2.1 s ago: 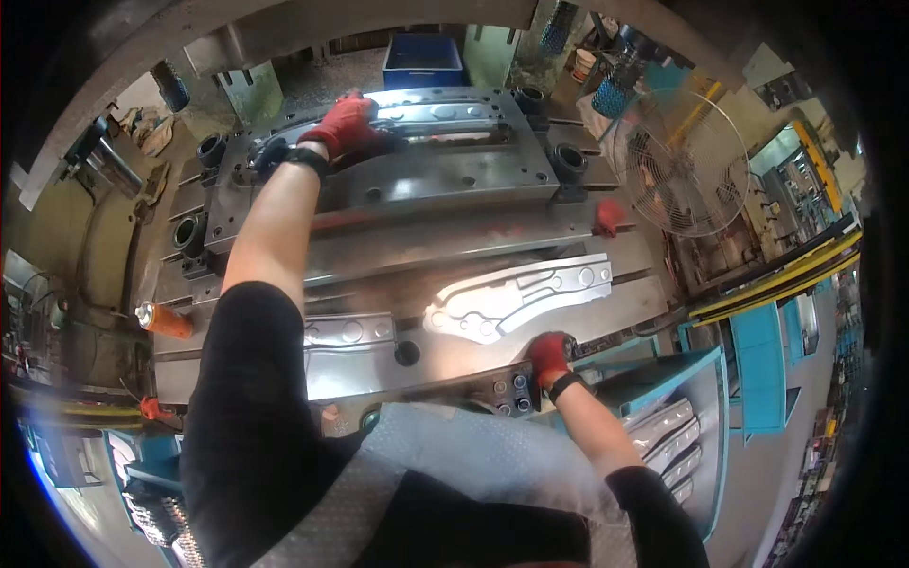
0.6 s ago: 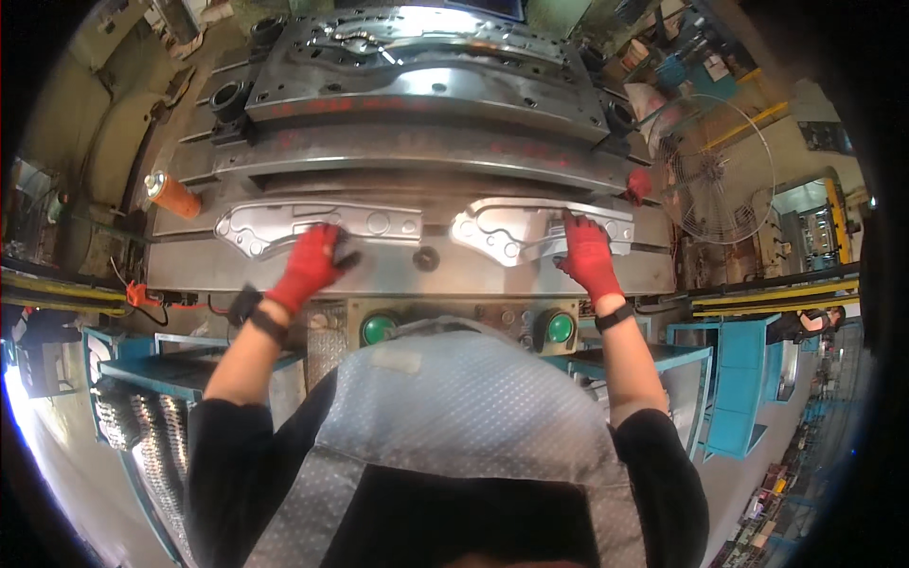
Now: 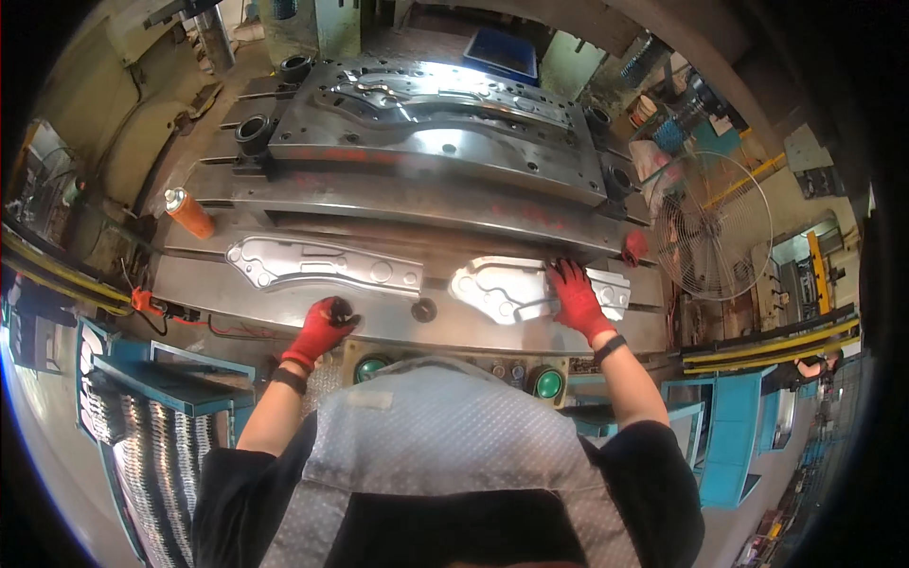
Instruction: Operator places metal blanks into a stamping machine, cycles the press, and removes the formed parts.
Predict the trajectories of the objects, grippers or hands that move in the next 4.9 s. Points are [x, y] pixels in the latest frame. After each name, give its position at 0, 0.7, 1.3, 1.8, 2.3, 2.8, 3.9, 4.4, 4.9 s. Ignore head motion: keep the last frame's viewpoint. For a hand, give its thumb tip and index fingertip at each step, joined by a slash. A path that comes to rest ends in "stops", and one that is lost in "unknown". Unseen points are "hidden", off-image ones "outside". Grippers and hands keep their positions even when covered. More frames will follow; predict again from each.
stamped silver metal bracket: [540, 288] [428, 92] [438, 105] [438, 105] [438, 105] [438, 105] [438, 105] [438, 105] hidden
stamped silver metal bracket: hidden [516, 320] [516, 320] [536, 351] [535, 352] [548, 309] [535, 287] stops
left hand: [358, 321]/[347, 313] [360, 326]/[350, 313] [351, 327]/[343, 314] [341, 378]/[346, 363] [338, 379]/[340, 366] [341, 387]/[342, 371] [372, 384]/[379, 366] [379, 383]/[385, 367] [379, 377]/[384, 365]
right hand: [554, 318]/[549, 266] [463, 112]/[446, 69] [468, 145]/[474, 113] [539, 385]/[543, 339] [529, 370]/[530, 325] [554, 332]/[551, 277] [549, 391]/[550, 389] [534, 387]/[537, 387] [538, 389]/[537, 387]

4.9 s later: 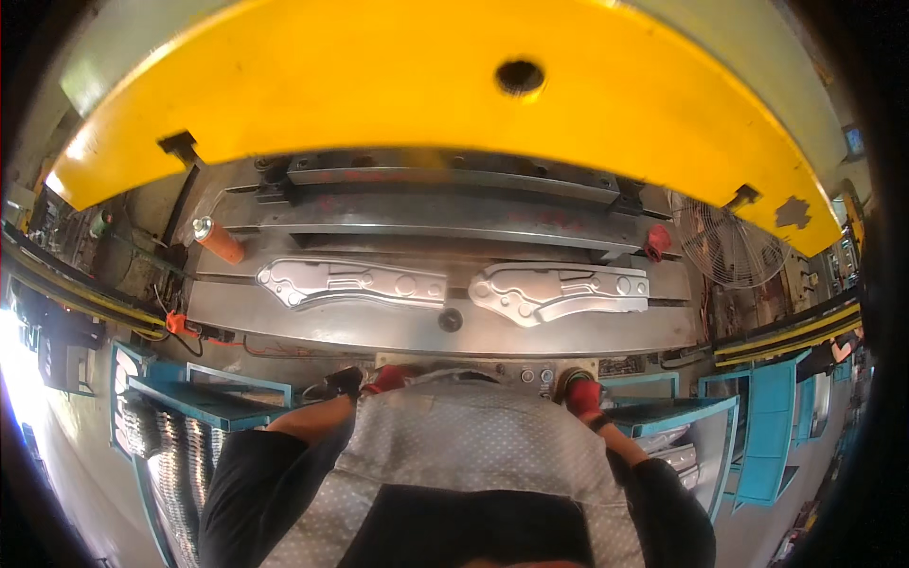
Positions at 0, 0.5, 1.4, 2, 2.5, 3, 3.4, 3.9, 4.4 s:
stamped silver metal bracket: hidden hidden [470, 105] [352, 273] [351, 278] stops
stamped silver metal bracket: [560, 288] [560, 288] [560, 288] [560, 288] [560, 288] [559, 290] [563, 281] [496, 151] [451, 102]
left hand: [412, 386]/[417, 374] [400, 375]/[399, 364] [469, 134]/[464, 92] [348, 296]/[364, 243] [340, 299]/[354, 251] [368, 304]/[358, 262] [387, 337]/[368, 324] [384, 342]/[369, 331] [386, 346]/[370, 331]
right hand: [571, 391]/[570, 390] [585, 358]/[597, 344] [557, 370]/[562, 364] [579, 356]/[583, 356] [584, 350]/[587, 350] [578, 321]/[576, 269] [586, 314]/[575, 261] [543, 193]/[525, 127] [472, 118]/[461, 95]

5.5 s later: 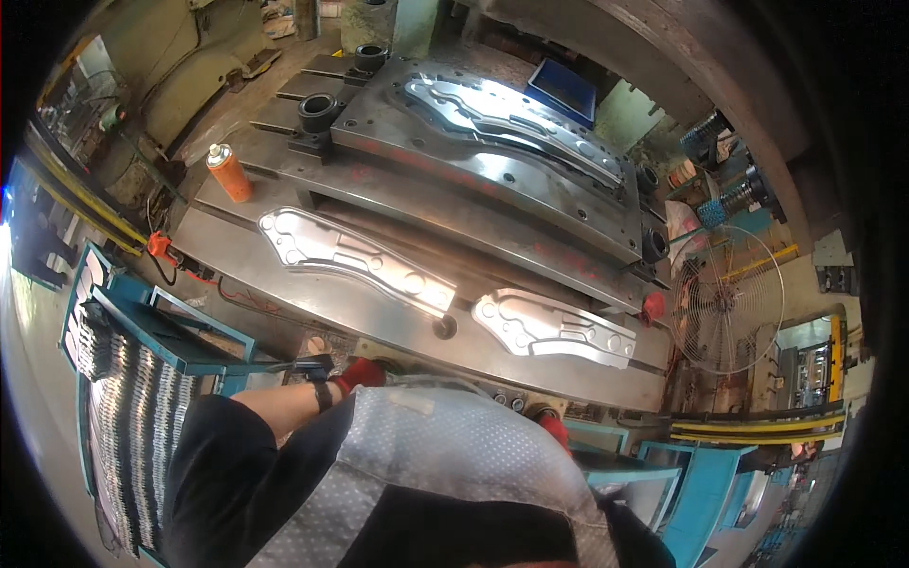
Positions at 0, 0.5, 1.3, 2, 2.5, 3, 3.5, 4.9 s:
stamped silver metal bracket: [511, 121] [511, 121] [511, 123] [511, 126] [523, 125] [526, 129] [464, 203] [354, 256]
left hand: [377, 380]/[374, 377] [387, 374]/[384, 373] [384, 372]/[383, 368] [527, 145]/[537, 111] [523, 138]/[527, 111] [527, 137]/[528, 117] [449, 218]/[501, 161] [375, 325]/[358, 307]
right hand: [542, 430]/[543, 429] [536, 426]/[539, 425] [532, 420]/[536, 418] [538, 384]/[540, 387] [538, 384]/[539, 387] [535, 390]/[538, 392] [545, 384]/[547, 386] [567, 352]/[569, 298]

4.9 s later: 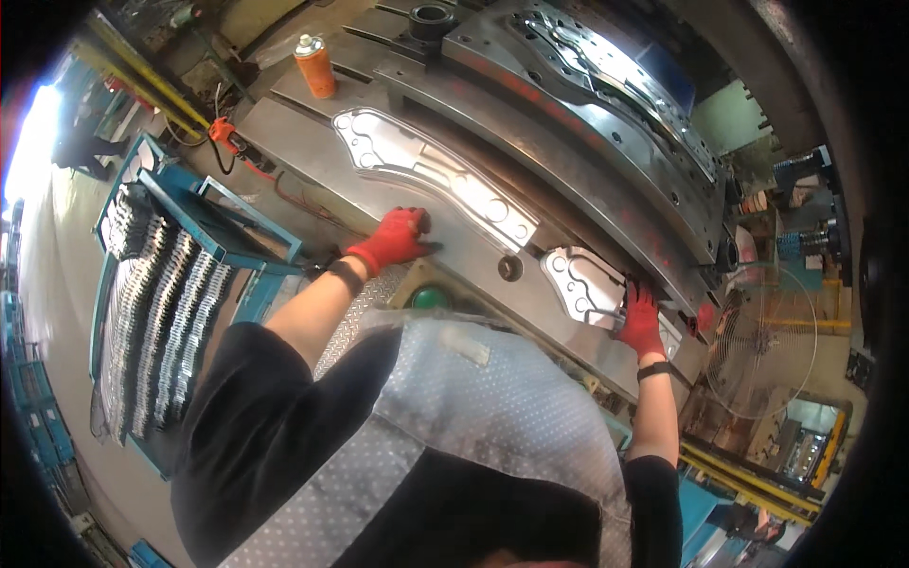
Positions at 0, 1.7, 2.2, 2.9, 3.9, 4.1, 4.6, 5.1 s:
stamped silver metal bracket: [609, 298] [623, 89] [626, 92] [626, 92] [626, 92] [626, 92] [631, 93] [496, 167]
left hand: [437, 248]/[425, 226] [427, 256]/[421, 239] [404, 305]/[401, 302] [420, 325]/[417, 323] [451, 283]/[451, 270] [569, 193]/[583, 171] [628, 108]/[634, 79] [477, 183]/[532, 137]
right hand: [613, 334]/[632, 281] [620, 117]/[629, 88] [558, 399]/[559, 400] [553, 394]/[557, 393] [584, 366]/[590, 366] [572, 359]/[573, 361] [566, 366]/[569, 369] [571, 363]/[574, 362]

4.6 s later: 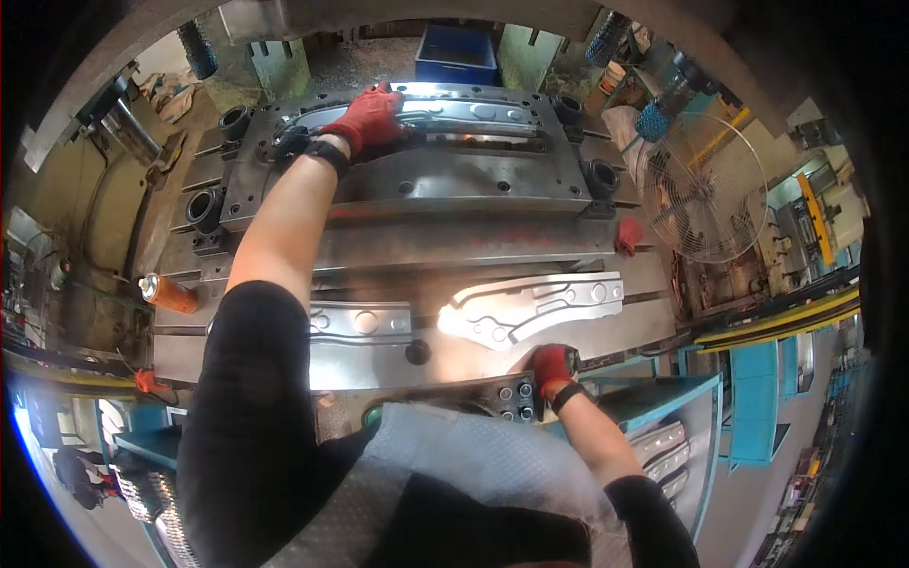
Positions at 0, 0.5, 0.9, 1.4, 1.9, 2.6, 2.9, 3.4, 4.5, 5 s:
stamped silver metal bracket: [412, 111] [340, 288] [307, 312] [315, 317] stops
stamped silver metal bracket: [531, 302] [531, 302] [531, 302] [531, 302] [532, 303] [538, 304] [464, 179] [393, 105] [405, 119] [405, 119]
left hand: [415, 131]/[404, 96] [334, 318]/[342, 248] [293, 342]/[292, 282] [329, 345]/[315, 305] [354, 379]/[337, 367] [351, 375]/[335, 367] [351, 374]/[336, 366] [351, 378]/[337, 370] [373, 425]/[370, 419] [381, 413]/[382, 405]
right hand: [542, 368]/[546, 368] [543, 363]/[546, 358] [549, 349]/[552, 350] [549, 362]/[552, 353] [553, 325]/[532, 273] [556, 330]/[540, 279] [518, 224]/[495, 155] [413, 121]/[394, 98] [543, 393]/[546, 392] [546, 395]/[549, 393]

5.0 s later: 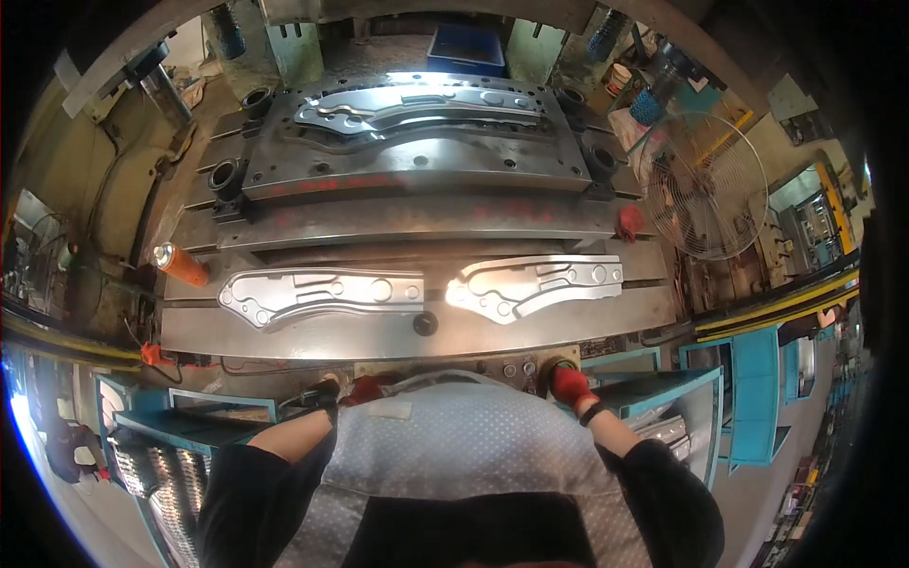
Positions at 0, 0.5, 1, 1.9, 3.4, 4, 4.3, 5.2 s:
stamped silver metal bracket: [416, 105] [416, 105] [420, 102] [426, 95] [318, 289] stops
stamped silver metal bracket: [535, 281] [535, 281] [535, 281] [535, 281] [537, 281] [470, 156] [395, 97] [413, 98]
left hand: [387, 394]/[387, 387] [388, 393]/[393, 383] [382, 393]/[385, 385] [422, 116]/[418, 83] [365, 348]/[349, 331] [363, 348]/[349, 335] [364, 350]/[351, 339] [380, 394]/[374, 397]
right hand: [550, 379]/[554, 377] [551, 380]/[553, 378] [549, 375]/[552, 373] [539, 348]/[544, 345] [561, 305]/[548, 252] [529, 193]/[502, 134] [450, 115]/[429, 81] [547, 362]/[551, 359]

